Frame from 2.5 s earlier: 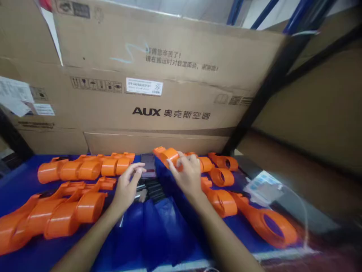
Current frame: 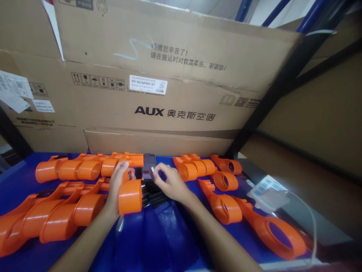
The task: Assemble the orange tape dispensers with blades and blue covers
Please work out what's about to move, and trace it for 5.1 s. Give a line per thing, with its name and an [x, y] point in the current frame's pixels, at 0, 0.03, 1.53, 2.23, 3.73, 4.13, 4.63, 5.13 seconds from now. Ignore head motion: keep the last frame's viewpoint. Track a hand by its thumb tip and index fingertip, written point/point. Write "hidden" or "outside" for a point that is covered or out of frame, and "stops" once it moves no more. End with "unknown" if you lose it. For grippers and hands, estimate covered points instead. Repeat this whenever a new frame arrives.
orange tape dispenser body: hidden hidden [143, 196] [145, 203] [150, 198] [148, 199] [135, 193] [139, 196]
silver metal blade: [153, 170] [155, 168] [163, 165] [163, 167] [160, 163] [154, 164] [142, 159] [145, 160]
right hand: [153, 173]/[155, 176] [155, 171]/[157, 175] [167, 167]/[163, 163] [169, 167]/[165, 162] [171, 166]/[167, 163] [167, 172]/[162, 168] [162, 185]/[159, 179] [163, 194]/[161, 190]

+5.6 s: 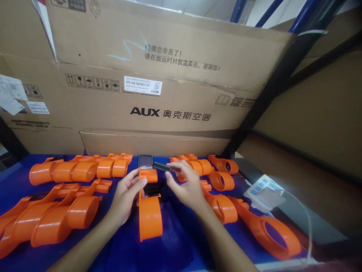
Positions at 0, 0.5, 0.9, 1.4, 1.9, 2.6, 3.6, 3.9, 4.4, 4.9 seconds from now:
orange tape dispenser body: [149, 207] [149, 214] [144, 212] [141, 212] [142, 213] [143, 212] [145, 212] [145, 213] [141, 219] [137, 224]
glossy black plastic clip: [161, 166] [151, 174] [148, 173] [145, 174] [146, 175] [146, 175] [146, 174] [145, 174] [146, 174] hidden
small blue side cover: hidden hidden hidden [168, 184] [168, 179] [163, 174] [156, 179] [156, 178] [159, 175] [151, 181]
left hand: [147, 178]/[145, 168] [149, 183]/[146, 170] [146, 181]/[145, 169] [147, 180]/[143, 172] [148, 180]/[145, 172] [148, 179]/[145, 171] [148, 179]/[144, 171] [148, 180]/[144, 172] [150, 181]/[147, 167] [152, 182]/[157, 176]
right hand: [169, 171]/[168, 166] [162, 180]/[160, 173] [162, 177]/[157, 164] [171, 185]/[171, 183] [174, 178]/[174, 179] [166, 169]/[166, 165] [157, 184]/[160, 187] [156, 184]/[159, 188] [168, 174]/[164, 168] [154, 178]/[157, 176]

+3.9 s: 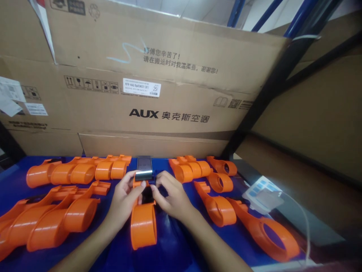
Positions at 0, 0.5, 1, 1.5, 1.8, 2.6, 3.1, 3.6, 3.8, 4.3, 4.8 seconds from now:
orange tape dispenser body: [143, 215] [139, 221] [136, 226] [133, 213] [129, 205] [155, 225] [154, 213] [158, 192] [157, 192] [156, 192] [141, 183]
small blue side cover: [154, 180] [157, 177] [149, 183] [139, 175] [126, 168] [140, 186] [136, 181] hidden hidden hidden hidden
large translucent blue cover: hidden hidden hidden hidden [165, 224] [165, 195] [160, 186] [161, 175] [160, 176] [157, 177] [155, 186]
left hand: [146, 182]/[143, 173] [148, 183]/[146, 168] [150, 184]/[156, 178] [139, 171]/[150, 173] [125, 166]/[141, 166] [141, 187]/[151, 175] [138, 182]/[145, 169] [145, 184]/[139, 170] [144, 184]/[137, 169] [141, 185]/[136, 167] [139, 187]/[134, 165]
right hand: [155, 186]/[158, 190] [167, 176]/[163, 169] [153, 180]/[156, 178] [160, 180]/[169, 189] [167, 210]/[175, 212] [169, 170]/[171, 180] [160, 176]/[161, 181] [166, 180]/[165, 170] [163, 182]/[162, 172] [162, 183]/[161, 172] [154, 199]/[160, 170]

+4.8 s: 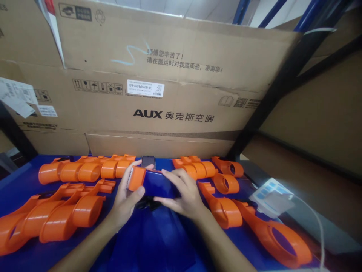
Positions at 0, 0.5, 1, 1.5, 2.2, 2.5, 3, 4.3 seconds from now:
orange tape dispenser body: [145, 182] [148, 177] [157, 206] [156, 169] [170, 166] [168, 167] [169, 164] [164, 166]
glossy black plastic clip: hidden hidden [139, 177] [138, 150] hidden hidden hidden [165, 157]
large translucent blue cover: [158, 185] [153, 187] [158, 179] [149, 162] hidden hidden hidden hidden
left hand: [142, 185]/[138, 165] [142, 182]/[135, 172] [144, 194]/[144, 179] [134, 165]/[141, 162] [136, 171]/[141, 168] [138, 171]/[142, 170] stops
right hand: [157, 198]/[163, 169] [156, 197]/[159, 174] [172, 179]/[156, 177] [164, 185]/[169, 164] [169, 168]/[174, 159] [170, 170]/[175, 161] [168, 166]/[174, 157] [184, 167]/[183, 159]

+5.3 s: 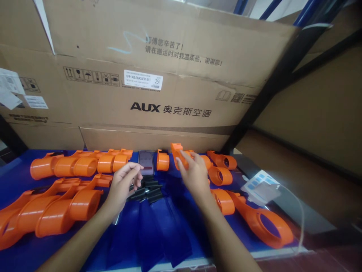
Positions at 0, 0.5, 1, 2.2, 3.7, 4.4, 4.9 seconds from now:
orange tape dispenser body: [181, 156] [139, 171] hidden [144, 196] [146, 194] [146, 190] [149, 194]
silver metal blade: hidden hidden hidden [163, 159] [162, 158] [157, 156] [151, 159]
left hand: [139, 166]/[142, 167] [134, 158]/[137, 156] unknown
right hand: [180, 158]/[181, 150] [147, 194]/[146, 169] [138, 190]/[137, 187] [168, 160]/[169, 161] [168, 160]/[167, 162] [168, 160]/[164, 156] [161, 167]/[156, 163]

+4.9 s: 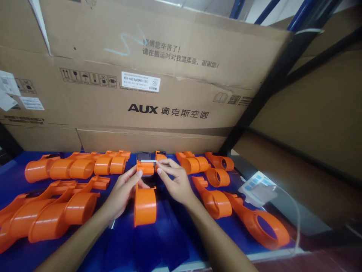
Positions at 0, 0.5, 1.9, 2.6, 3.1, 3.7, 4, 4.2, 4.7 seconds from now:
orange tape dispenser body: [145, 196] [125, 188] [145, 204] [146, 208] [138, 203] [139, 202] [139, 204] stops
silver metal blade: [148, 161] [136, 155] [141, 165] hidden hidden hidden hidden hidden hidden
glossy black plastic clip: hidden [147, 181] [153, 168] [147, 170] [140, 167] [140, 167] [141, 168] stops
small blue side cover: hidden hidden hidden hidden hidden [169, 182] [168, 175] [160, 171] [162, 162]
left hand: [142, 171]/[144, 176] [127, 162]/[132, 179] [145, 176]/[145, 172] [148, 180]/[148, 173] [141, 177]/[140, 175] [142, 176]/[140, 175] [143, 177]/[141, 175] [144, 175]/[142, 173] [144, 175]/[143, 173]
right hand: [159, 169]/[153, 164] [154, 178]/[150, 176] [160, 172]/[157, 165] [156, 175]/[151, 167] [169, 177]/[168, 179] [174, 184]/[174, 184] [172, 172]/[171, 177] [162, 170]/[159, 169] [163, 165]/[167, 158]

